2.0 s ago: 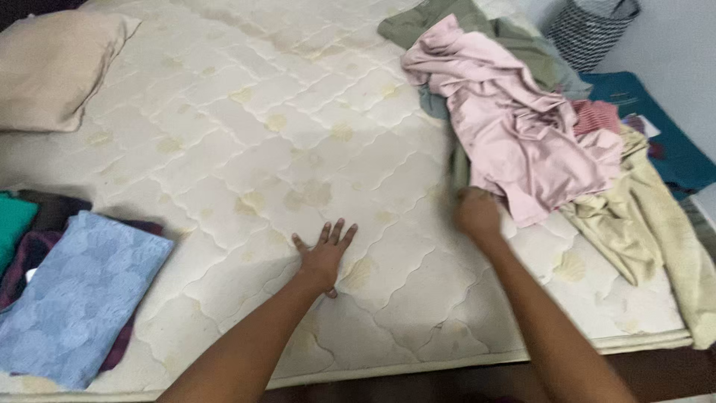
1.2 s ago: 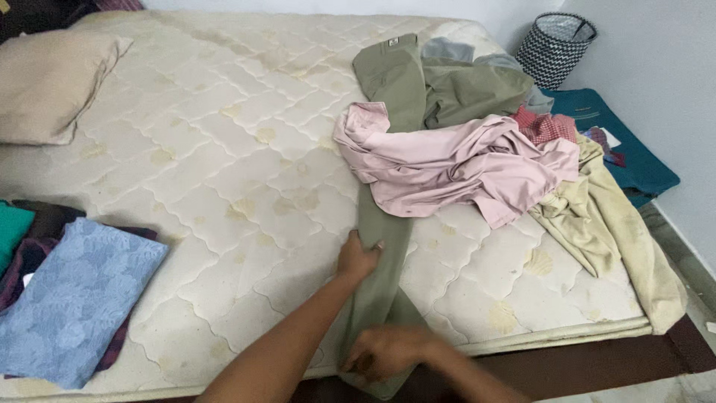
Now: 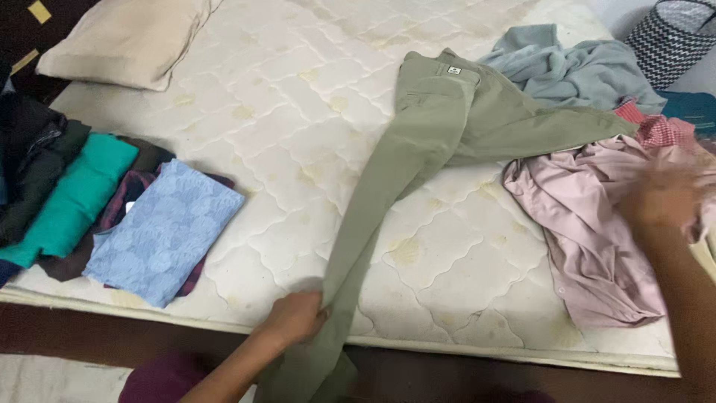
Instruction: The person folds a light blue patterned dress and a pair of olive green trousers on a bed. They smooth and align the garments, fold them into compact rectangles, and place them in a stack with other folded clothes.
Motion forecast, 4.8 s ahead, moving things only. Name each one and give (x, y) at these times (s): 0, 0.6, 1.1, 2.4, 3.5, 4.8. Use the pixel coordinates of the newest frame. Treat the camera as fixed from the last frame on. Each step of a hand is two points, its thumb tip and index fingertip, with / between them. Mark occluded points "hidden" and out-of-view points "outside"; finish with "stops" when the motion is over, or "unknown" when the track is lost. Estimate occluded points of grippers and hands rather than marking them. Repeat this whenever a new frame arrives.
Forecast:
olive green trousers: (442, 129) (437, 132) (431, 181) (356, 285) (356, 311) (361, 247)
pink shirt: (599, 218) (629, 209) (608, 228) stops
left hand: (324, 313)/(315, 299) (345, 257)/(338, 237) (320, 372)/(330, 351) (280, 287)/(287, 274) (255, 253)/(247, 240) (258, 200)/(217, 182)
right hand: (602, 171)/(601, 153) (572, 224)/(581, 210) (487, 198)/(515, 203) (393, 251)/(414, 223) (496, 292)/(510, 277) (484, 229)/(514, 220)

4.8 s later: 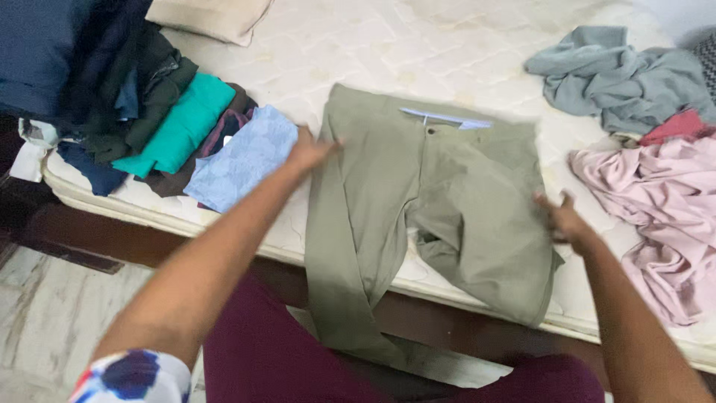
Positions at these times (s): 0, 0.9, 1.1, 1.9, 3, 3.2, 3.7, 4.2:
olive green trousers: (423, 199) (410, 201) (407, 201) (400, 213) (397, 204) (397, 204) (403, 201) (395, 203)
pink shirt: (666, 213) (666, 213) (666, 213) (666, 213) (666, 213) (666, 213) (666, 213) (660, 183)
left hand: (343, 143)/(304, 128) (348, 252)/(336, 219) (384, 244)/(381, 228) (401, 307)/(399, 283) (359, 232)/(361, 230) (374, 240)/(376, 230) (348, 171)/(318, 146) (352, 160)/(315, 139)
right hand: (538, 195)/(564, 194) (514, 256)/(524, 248) (523, 228)/(520, 226) (510, 222)/(491, 220) (452, 334)/(451, 327) (459, 335)/(462, 325) (505, 188)/(517, 195) (613, 230)/(639, 215)

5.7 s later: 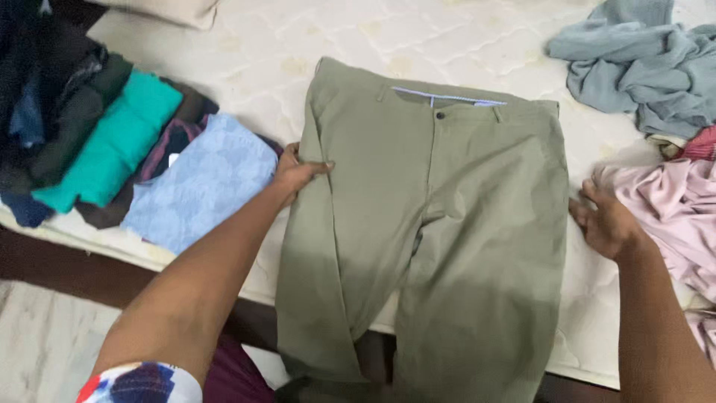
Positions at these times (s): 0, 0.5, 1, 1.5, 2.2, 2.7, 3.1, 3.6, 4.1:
olive green trousers: (420, 224) (427, 237) (423, 262) (422, 257) (427, 240) (422, 250) (428, 238) (419, 240) (420, 218)
left hand: (330, 172)/(304, 153) (340, 273)/(287, 212) (295, 279)/(282, 249) (268, 254)/(250, 234) (290, 261)/(281, 239) (286, 291)/(266, 262) (275, 256)/(272, 251) (264, 288)/(262, 268) (315, 277)/(317, 249)
right hand: (590, 190)/(576, 197) (527, 254)/(577, 234) (301, 350)/(326, 316) (271, 359)/(264, 359) (310, 354)/(320, 333) (322, 330)/(328, 335) (347, 318)/(358, 312) (374, 337)/(388, 331) (540, 288)/(543, 283)

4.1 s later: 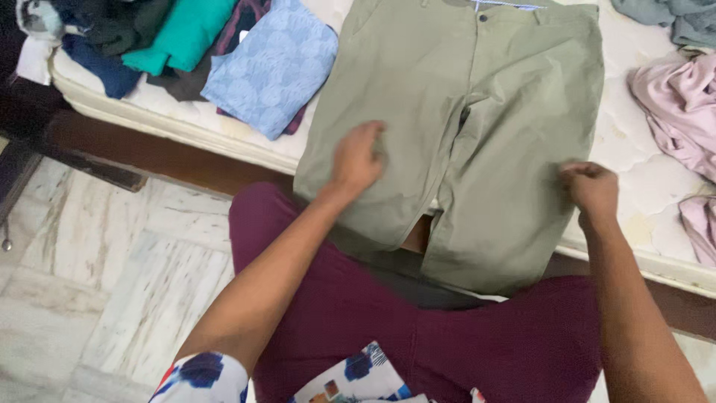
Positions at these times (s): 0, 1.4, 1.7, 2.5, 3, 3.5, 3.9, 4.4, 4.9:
olive green trousers: (459, 123) (462, 135) (458, 130) (416, 116) (432, 126) (478, 106) (476, 122) (460, 130) (452, 135)
left hand: (376, 153)/(382, 125) (502, 166)/(492, 126) (494, 55)/(489, 58) (382, 57)/(336, 62) (390, 51)/(370, 55) outside (417, 106)/(398, 90) (378, 139)/(368, 126) (373, 135)/(374, 153)
right hand: (565, 174)/(566, 173) (604, 86)/(595, 85) (552, 0)/outside (455, 54)/(487, 39) (474, 61)/(481, 49) outside (524, 96)/(551, 101) (508, 169)/(541, 146) (381, 225)/(392, 199)

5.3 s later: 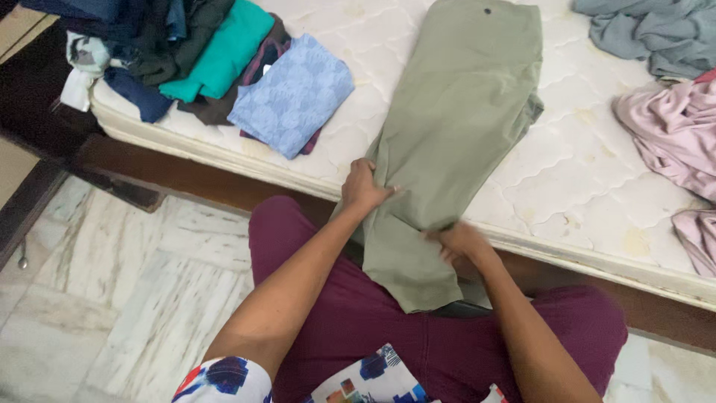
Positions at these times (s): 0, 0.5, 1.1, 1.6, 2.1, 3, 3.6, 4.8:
olive green trousers: (447, 140) (454, 129) (454, 131) (460, 147) (459, 150) (461, 142) (463, 130) (463, 135)
left hand: (396, 191)/(369, 166) (342, 202)/(363, 166) (380, 209)/(370, 185) (387, 254)/(372, 248) (410, 171)/(395, 172) (415, 149)/(393, 137) (413, 121)/(408, 127) (416, 130)/(409, 130)
right hand: (425, 236)/(438, 248) (409, 266)/(421, 263) (435, 230)/(450, 230) (506, 223)/(518, 232) (506, 185)/(520, 179) (513, 156)/(532, 161) (547, 144)/(528, 150) (519, 143)/(521, 156)

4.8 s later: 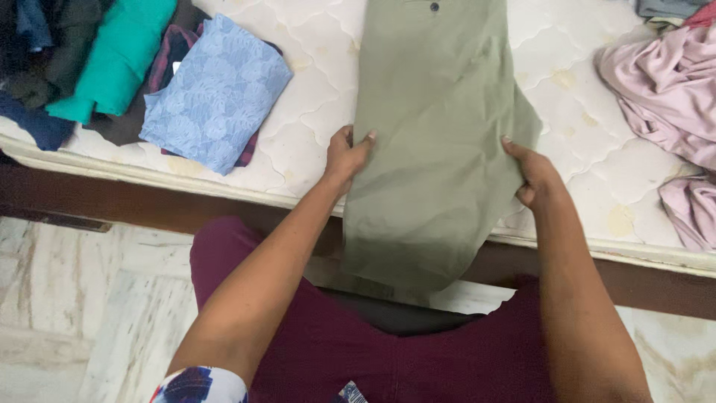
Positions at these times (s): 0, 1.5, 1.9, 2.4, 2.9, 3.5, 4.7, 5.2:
olive green trousers: (434, 134) (431, 145) (431, 175) (421, 292) (413, 284) (415, 327) (428, 159) (424, 172)
left hand: (375, 136)/(369, 134) (358, 267)/(354, 241) (364, 257)/(355, 217) (341, 360)/(299, 199) (338, 347)/(338, 275) (337, 393)/(343, 344) (362, 240)/(352, 228) (356, 220)/(338, 203)
right hand: (501, 140)/(506, 149) (456, 278)/(461, 271) (501, 259)/(493, 254) outside/(538, 335) outside/(492, 363) outside/(577, 387) (455, 251)/(473, 233) (463, 225)/(482, 220)

